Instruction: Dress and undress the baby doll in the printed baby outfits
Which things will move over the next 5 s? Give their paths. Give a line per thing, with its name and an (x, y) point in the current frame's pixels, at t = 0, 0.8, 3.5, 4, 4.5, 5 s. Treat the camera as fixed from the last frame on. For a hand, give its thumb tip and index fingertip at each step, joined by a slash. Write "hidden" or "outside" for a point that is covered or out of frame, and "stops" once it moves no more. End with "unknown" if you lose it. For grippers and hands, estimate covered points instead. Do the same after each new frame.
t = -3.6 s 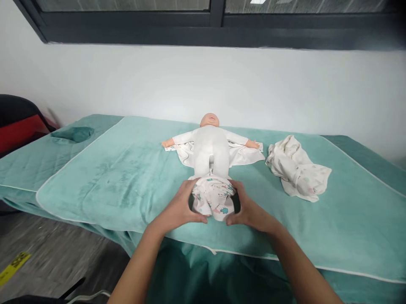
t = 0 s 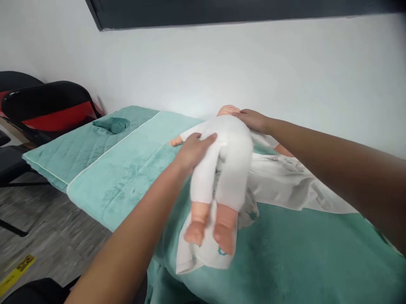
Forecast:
baby doll: (225, 144) (196, 137) stops
teal-print baby pants: (213, 249) (227, 234) hidden hidden hidden hidden
teal-print baby shirt: (282, 182) (260, 176) hidden hidden hidden hidden
cream printed baby shirt: outside outside outside (311, 274) outside outside
left hand: (219, 134)/(207, 136) (214, 210)/(234, 203) outside (305, 265)/(296, 240) outside (401, 298)/(373, 277)
right hand: (227, 112)/(230, 121) (269, 175)/(272, 175) outside outside outside/(334, 250) outside/(377, 250)

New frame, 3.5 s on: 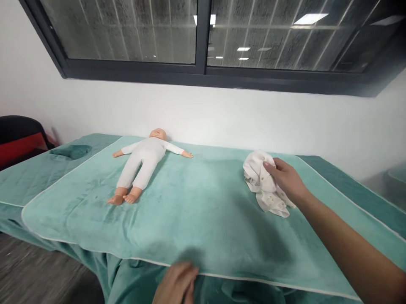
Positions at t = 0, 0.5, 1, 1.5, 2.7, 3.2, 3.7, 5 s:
cream printed baby shirt: (263, 179) (211, 215) (219, 216) (207, 214) (197, 208) (205, 197) (207, 191) (206, 187)
left hand: (203, 269)/(205, 256) (195, 203)/(200, 197) (207, 215)/(212, 222) (189, 184)/(190, 183) (173, 208)/(171, 201) (171, 176)/(183, 165) (171, 163)/(171, 161) (198, 175)/(200, 173)
right hand: (264, 165)/(264, 170) (242, 204)/(238, 191) (202, 206)/(203, 190) (207, 187)/(197, 177) (216, 181)/(213, 180) (245, 182)/(230, 174) (247, 170)/(242, 167) (206, 173)/(207, 169)

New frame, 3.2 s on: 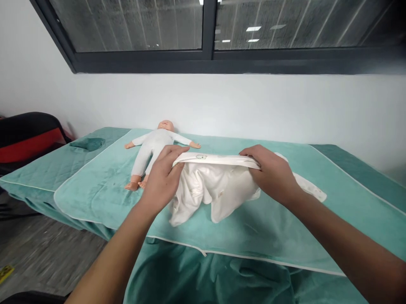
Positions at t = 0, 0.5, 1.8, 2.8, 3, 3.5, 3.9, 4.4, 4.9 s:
baby doll: (158, 142) (158, 142) (158, 142) (158, 142) (158, 142) (154, 145) (159, 128) (214, 161) (215, 165)
left hand: (183, 160)/(193, 151) (180, 151)/(180, 150) (205, 164)/(207, 162) (191, 180)/(193, 182) (157, 171)/(159, 167) (149, 181)/(145, 179) (155, 179)/(152, 172) (221, 216)/(215, 206) (188, 167)/(190, 164)
right hand: (254, 167)/(239, 160) (256, 158)/(250, 155) (213, 162)/(214, 159) (205, 160)/(208, 155) (189, 144)/(191, 142) (161, 131)/(164, 137) unknown

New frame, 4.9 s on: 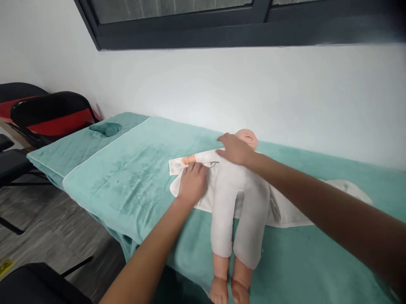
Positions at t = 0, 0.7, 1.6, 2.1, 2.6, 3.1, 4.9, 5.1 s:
baby doll: (241, 182) (236, 182) (241, 180) (239, 177) (234, 181) (235, 182) (221, 164) (220, 161)
cream printed baby shirt: (206, 186) (200, 185) (206, 179) (205, 179) (209, 166) (220, 171) (261, 197) (260, 193)
left hand: (204, 177)/(206, 173) (190, 160)/(192, 161) (205, 165)/(207, 164) (210, 158)/(213, 157) (234, 158)/(234, 168) (202, 194)/(212, 177) (259, 159)/(263, 158) (262, 162)/(260, 160)
right hand: (218, 150)/(218, 143) (204, 159)/(207, 157) (266, 166)/(270, 169) (254, 169)/(271, 157) (246, 172)/(257, 159) (245, 170)/(257, 159) (288, 176)/(290, 185) unknown

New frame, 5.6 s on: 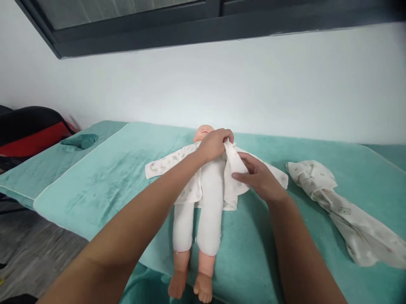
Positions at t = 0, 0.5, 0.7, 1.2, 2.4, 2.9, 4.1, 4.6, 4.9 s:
cream printed baby shirt: (228, 176) (206, 176) (209, 175) (212, 175) (205, 168) (199, 166) (191, 170) (182, 175) (182, 175)
cream printed baby pants: (339, 209) (339, 209) (339, 209) (339, 209) (339, 209) (339, 209) (339, 209) (340, 197) (300, 203)
left hand: (225, 146)/(231, 146) (225, 155)/(221, 151) (220, 166)/(226, 151) (218, 154)/(220, 146) (184, 161)/(186, 154) (176, 158)/(177, 152) (151, 165)/(156, 156) (165, 175)/(172, 171) (175, 194)/(178, 180)
right hand: (232, 174)/(228, 155) (218, 188)/(211, 168) (218, 188)/(209, 173) (217, 187)/(208, 172) (222, 162)/(225, 166) (227, 168)/(231, 164) (245, 172)/(246, 168) (316, 192)/(331, 180) unknown

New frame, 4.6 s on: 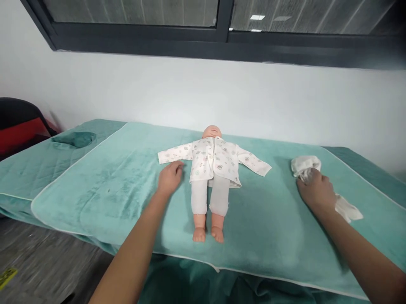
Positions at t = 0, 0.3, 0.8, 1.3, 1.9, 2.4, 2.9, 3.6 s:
cream printed baby pants: (314, 179) (291, 183) (236, 191) (234, 199) (230, 231) hidden hidden hidden
left hand: (179, 169)/(184, 166) (196, 183)/(194, 172) (205, 182)/(197, 168) (209, 193)/(207, 185) (218, 216)/(212, 185) (213, 216)/(196, 196) unknown

